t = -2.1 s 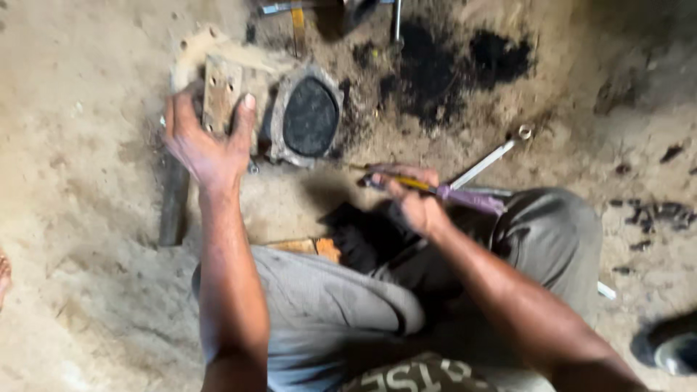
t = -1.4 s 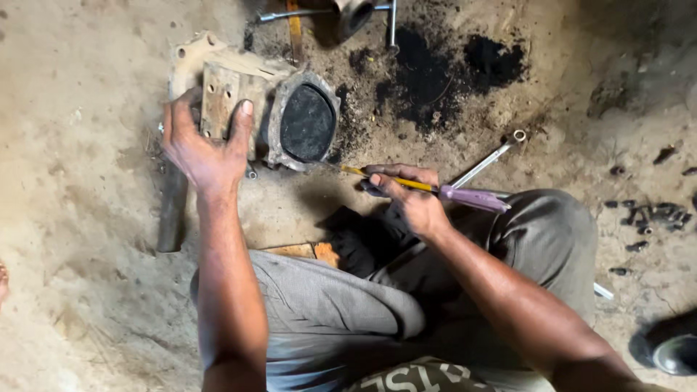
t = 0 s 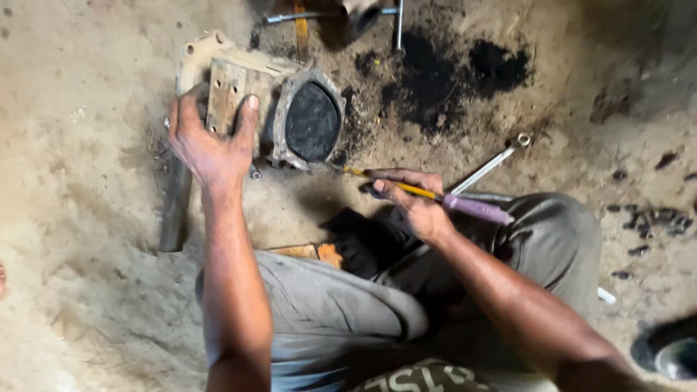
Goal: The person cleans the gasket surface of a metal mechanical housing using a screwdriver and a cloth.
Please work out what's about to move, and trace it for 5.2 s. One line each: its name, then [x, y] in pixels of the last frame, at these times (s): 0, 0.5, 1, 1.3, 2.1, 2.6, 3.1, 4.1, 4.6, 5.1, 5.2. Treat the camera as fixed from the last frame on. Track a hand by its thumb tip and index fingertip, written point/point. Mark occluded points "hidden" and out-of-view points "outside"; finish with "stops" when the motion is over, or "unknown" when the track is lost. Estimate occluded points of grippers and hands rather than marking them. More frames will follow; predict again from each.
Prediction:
yellow screwdriver with purple handle: [420, 192] [426, 181] [421, 165] [420, 164] [412, 169] [385, 206] [414, 175] [420, 149] [428, 146] stops
left hand: [254, 97]/[209, 87] [250, 99]/[207, 87] [253, 96]/[207, 86] [253, 95]/[206, 84] [250, 96]/[206, 85] [249, 94]/[206, 84] [251, 91]/[208, 85] [246, 84]/[202, 79] stops
right hand: [379, 185]/[375, 175] [392, 175]/[386, 168] [386, 143]/[385, 132] [383, 139]/[381, 124] [380, 149]/[376, 129] [359, 192]/[353, 184] [382, 157]/[374, 151] [405, 140]/[401, 127] [414, 141]/[410, 132] stops

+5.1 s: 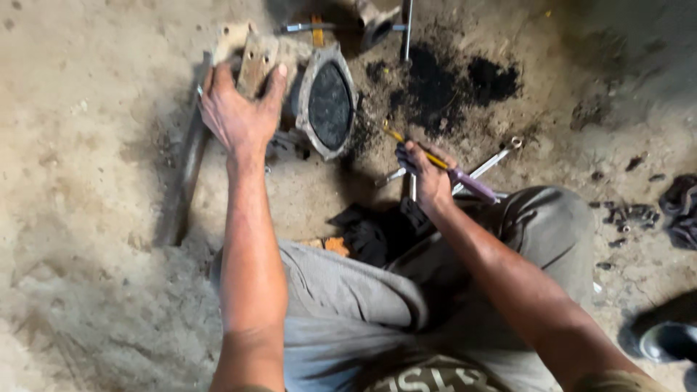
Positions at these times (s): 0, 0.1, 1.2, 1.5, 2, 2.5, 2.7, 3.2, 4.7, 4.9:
yellow screwdriver with purple handle: [427, 156] [427, 156] [432, 159] [430, 162] [430, 164] [432, 161] [446, 156] [436, 157] [430, 160] [429, 159]
right hand: [412, 144]/[408, 140] [413, 144]/[410, 141] [418, 153]/[413, 155] [413, 151]/[408, 152] [416, 157]/[409, 157] [419, 153]/[408, 156] [429, 150]/[419, 156] [421, 146]/[413, 148] [413, 149]/[407, 153] [410, 145]/[404, 147]

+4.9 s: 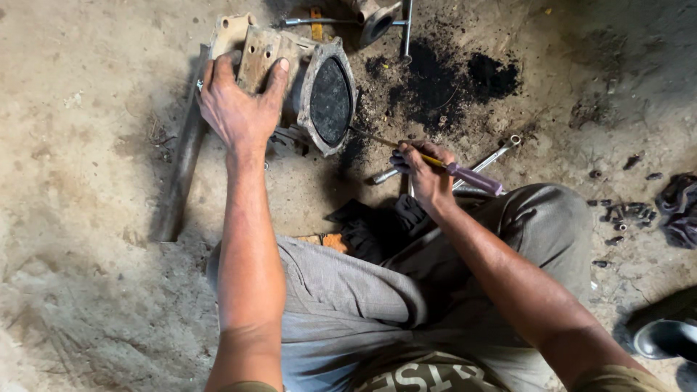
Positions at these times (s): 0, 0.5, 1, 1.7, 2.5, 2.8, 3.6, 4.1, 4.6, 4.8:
yellow screwdriver with purple handle: [426, 158] [420, 165] [423, 134] [418, 128] [397, 194] [429, 159] [423, 179] [421, 168] stops
right hand: [407, 144]/[401, 146] [401, 153]/[396, 156] [405, 126]/[399, 122] [395, 113]/[394, 107] [369, 164]/[364, 153] [400, 151]/[397, 134] [401, 171]/[396, 161] [408, 163]/[414, 160] [405, 169]/[399, 163] [403, 166]/[398, 161]

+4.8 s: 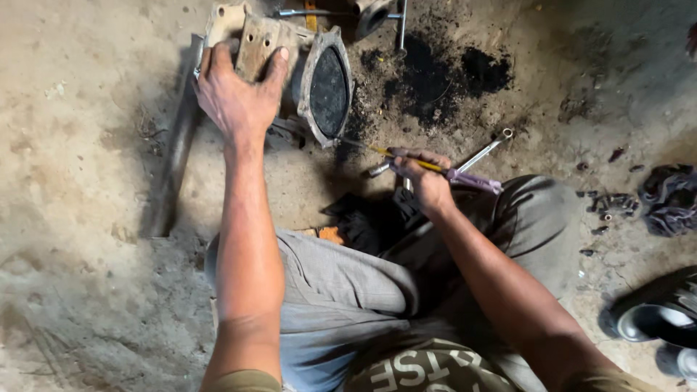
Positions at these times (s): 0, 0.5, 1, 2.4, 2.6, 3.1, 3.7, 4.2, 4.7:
yellow screwdriver with purple handle: [420, 163] [425, 166] [416, 175] [425, 129] [426, 129] [434, 136] [423, 149] [428, 131] [407, 158]
right hand: [402, 161]/[397, 156] [403, 163]/[397, 152] [397, 168]/[389, 159] [404, 111]/[404, 100] [408, 108]/[407, 96] [415, 123]/[410, 115] [410, 140]/[406, 136] [421, 112]/[409, 110] [399, 144]/[385, 138]

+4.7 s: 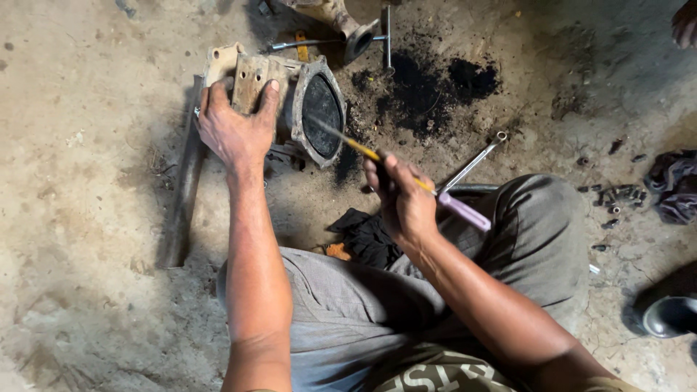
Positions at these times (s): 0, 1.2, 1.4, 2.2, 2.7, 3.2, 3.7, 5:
metal housing with oval flange and bracket: [284, 102] [279, 101] [282, 102] [280, 110] [279, 111] [276, 117] stops
yellow screwdriver with purple handle: [401, 173] [411, 177] [412, 177] [430, 146] [428, 105] [412, 162] stops
left hand: [276, 83]/[231, 81] [272, 82]/[227, 79] [273, 87]/[227, 82] [272, 93]/[230, 93] [260, 89]/[226, 86] [249, 94]/[223, 90] [249, 96]/[223, 92] [246, 97]/[219, 96]
right hand: [392, 160]/[379, 155] [394, 172]/[386, 165] [396, 171]/[389, 165] [399, 137]/[391, 132] [403, 98]/[392, 99] [382, 151]/[374, 142] [388, 149]/[384, 140] [386, 151]/[380, 144]

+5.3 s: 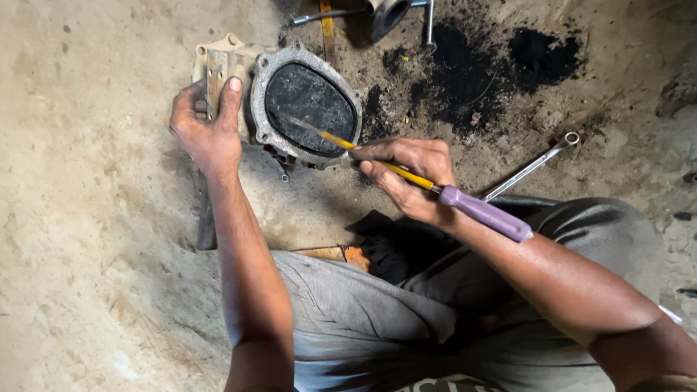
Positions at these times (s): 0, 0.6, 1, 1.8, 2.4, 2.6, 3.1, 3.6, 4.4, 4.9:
yellow screwdriver with purple handle: [407, 174] [422, 171] [409, 183] [418, 176] [393, 198] [398, 204] [398, 186] [397, 199] [409, 210] [411, 196]
right hand: [367, 166]/[362, 155] [380, 161]/[371, 155] [367, 175]/[365, 166] [378, 165]/[371, 160] [364, 187]/[354, 179] [378, 196]/[360, 189] [370, 176]/[358, 168] [376, 194]/[366, 186] [389, 205]/[373, 202] [390, 193]/[375, 191]

